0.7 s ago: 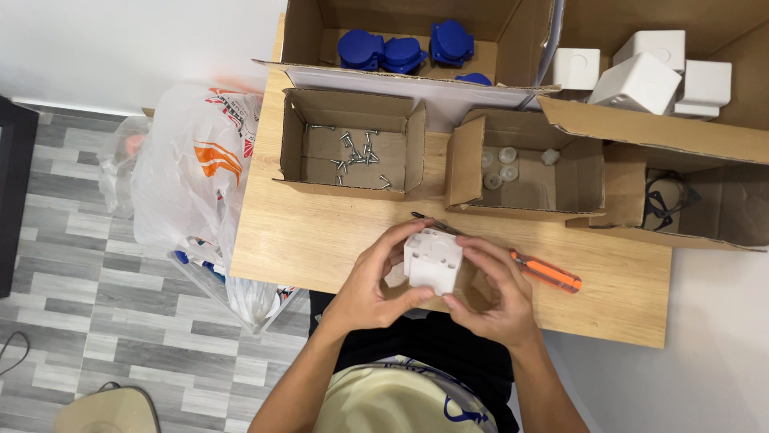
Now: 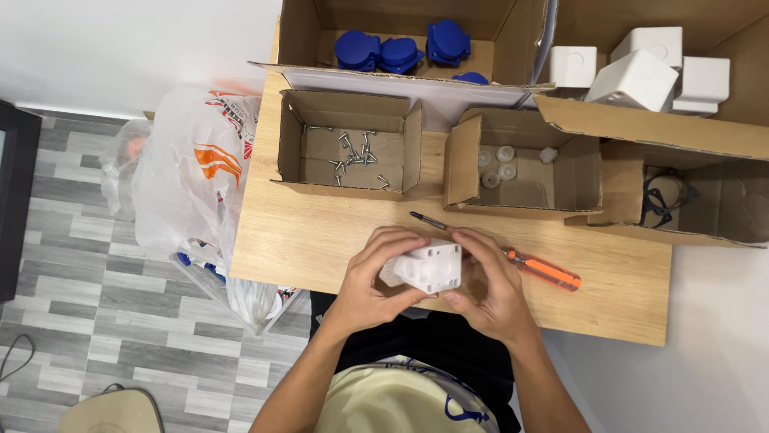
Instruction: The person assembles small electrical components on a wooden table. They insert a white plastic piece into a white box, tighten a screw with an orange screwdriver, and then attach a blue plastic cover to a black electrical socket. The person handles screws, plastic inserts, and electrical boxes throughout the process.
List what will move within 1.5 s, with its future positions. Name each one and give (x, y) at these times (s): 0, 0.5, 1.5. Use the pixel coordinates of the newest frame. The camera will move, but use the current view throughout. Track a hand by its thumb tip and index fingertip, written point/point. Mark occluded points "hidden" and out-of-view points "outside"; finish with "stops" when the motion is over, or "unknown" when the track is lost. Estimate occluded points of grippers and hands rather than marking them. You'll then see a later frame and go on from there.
left hand: (437, 290)/(425, 239) (446, 290)/(440, 255) (436, 290)/(432, 235)

